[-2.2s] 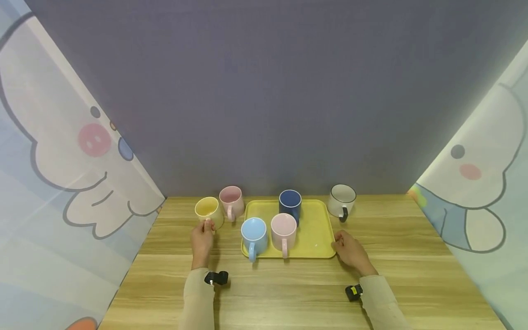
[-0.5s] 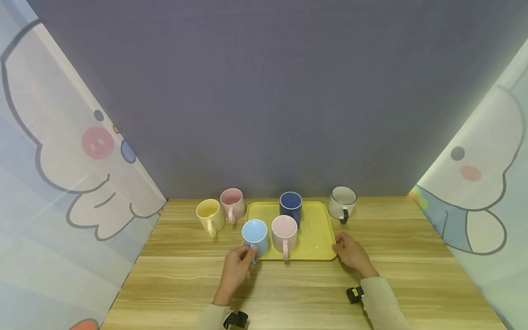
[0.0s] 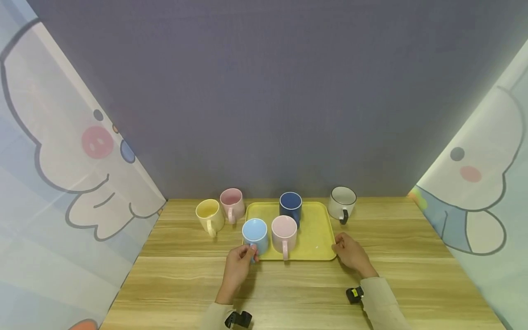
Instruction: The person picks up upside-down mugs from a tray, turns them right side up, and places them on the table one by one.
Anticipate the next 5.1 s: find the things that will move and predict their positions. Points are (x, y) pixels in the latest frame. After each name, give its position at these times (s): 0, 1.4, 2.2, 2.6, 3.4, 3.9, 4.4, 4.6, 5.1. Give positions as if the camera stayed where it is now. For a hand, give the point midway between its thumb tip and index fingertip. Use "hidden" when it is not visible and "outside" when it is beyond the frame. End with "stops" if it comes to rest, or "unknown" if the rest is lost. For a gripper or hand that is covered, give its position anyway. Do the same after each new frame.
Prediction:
light blue mug: (256, 237) (256, 223) (257, 209) (256, 204) (257, 202) (262, 202) stops
left hand: (255, 256) (250, 238) (249, 224) (247, 217) (247, 214) (247, 215) stops

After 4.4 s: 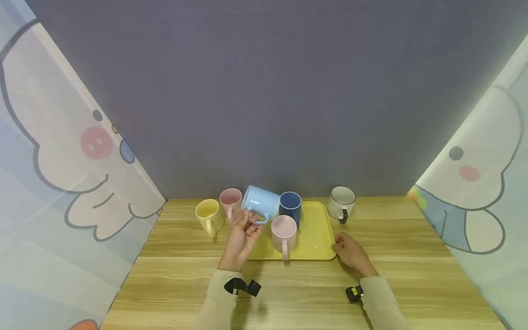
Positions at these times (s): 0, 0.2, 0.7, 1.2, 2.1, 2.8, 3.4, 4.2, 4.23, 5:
light blue mug: (262, 203) (262, 204) (263, 204) (263, 204) (271, 204) (285, 207) (288, 206) (324, 207) (328, 207) (367, 213)
left hand: (246, 216) (245, 217) (247, 219) (248, 218) (255, 219) (273, 225) (280, 228) (248, 228) (247, 229) (241, 244)
right hand: (337, 249) (337, 249) (337, 249) (337, 249) (307, 232) (298, 228) (302, 225) (334, 234) (337, 234) (372, 234)

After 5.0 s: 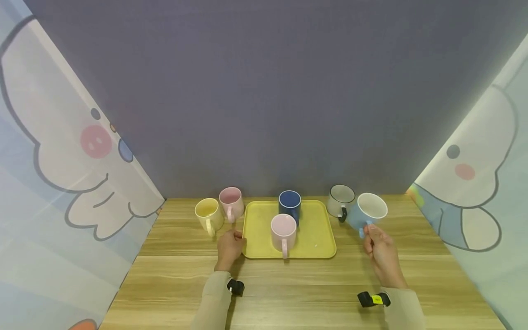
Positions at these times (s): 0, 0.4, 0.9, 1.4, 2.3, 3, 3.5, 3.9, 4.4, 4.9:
right hand: (372, 233) (369, 233) (367, 235) (367, 234) (335, 227) (299, 220) (297, 220) (299, 221) (302, 219) (305, 212)

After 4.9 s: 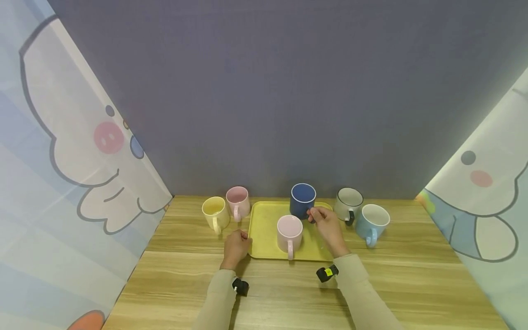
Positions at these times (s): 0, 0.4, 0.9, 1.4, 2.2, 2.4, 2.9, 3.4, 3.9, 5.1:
dark blue mug: (303, 200) (304, 197) (305, 196) (306, 196) (307, 195) (308, 195) (310, 194) (309, 195) (308, 194) (291, 201)
left hand: (247, 244) (248, 244) (248, 244) (247, 244) (247, 244) (247, 243) (248, 244) (247, 244) (247, 238) (286, 225)
right hand: (311, 213) (313, 210) (315, 208) (316, 210) (319, 211) (321, 211) (325, 211) (325, 213) (323, 213) (308, 220)

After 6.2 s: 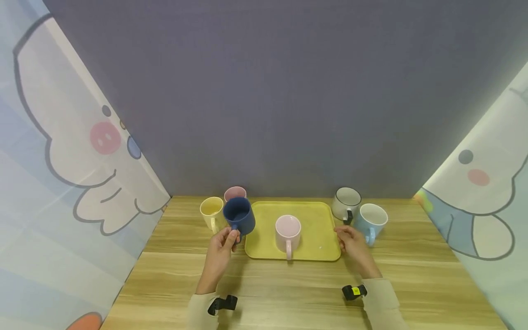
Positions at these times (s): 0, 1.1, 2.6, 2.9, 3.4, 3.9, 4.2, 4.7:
dark blue mug: (239, 215) (230, 232) stops
left hand: (236, 238) (225, 253) (246, 244) (265, 249) (292, 256) (294, 256) (293, 254) (287, 250)
right hand: (340, 234) (341, 244) stops

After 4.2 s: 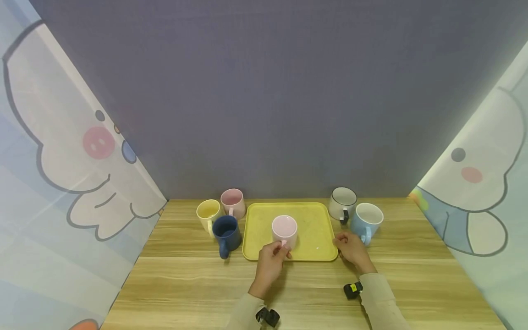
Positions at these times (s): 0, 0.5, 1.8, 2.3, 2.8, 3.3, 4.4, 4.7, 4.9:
pale pink mug: (285, 232) (283, 231) (280, 220) (280, 213) (280, 209) (279, 207) stops
left hand: (290, 255) (284, 251) (275, 237) (274, 231) (273, 226) (272, 223) (269, 223) stops

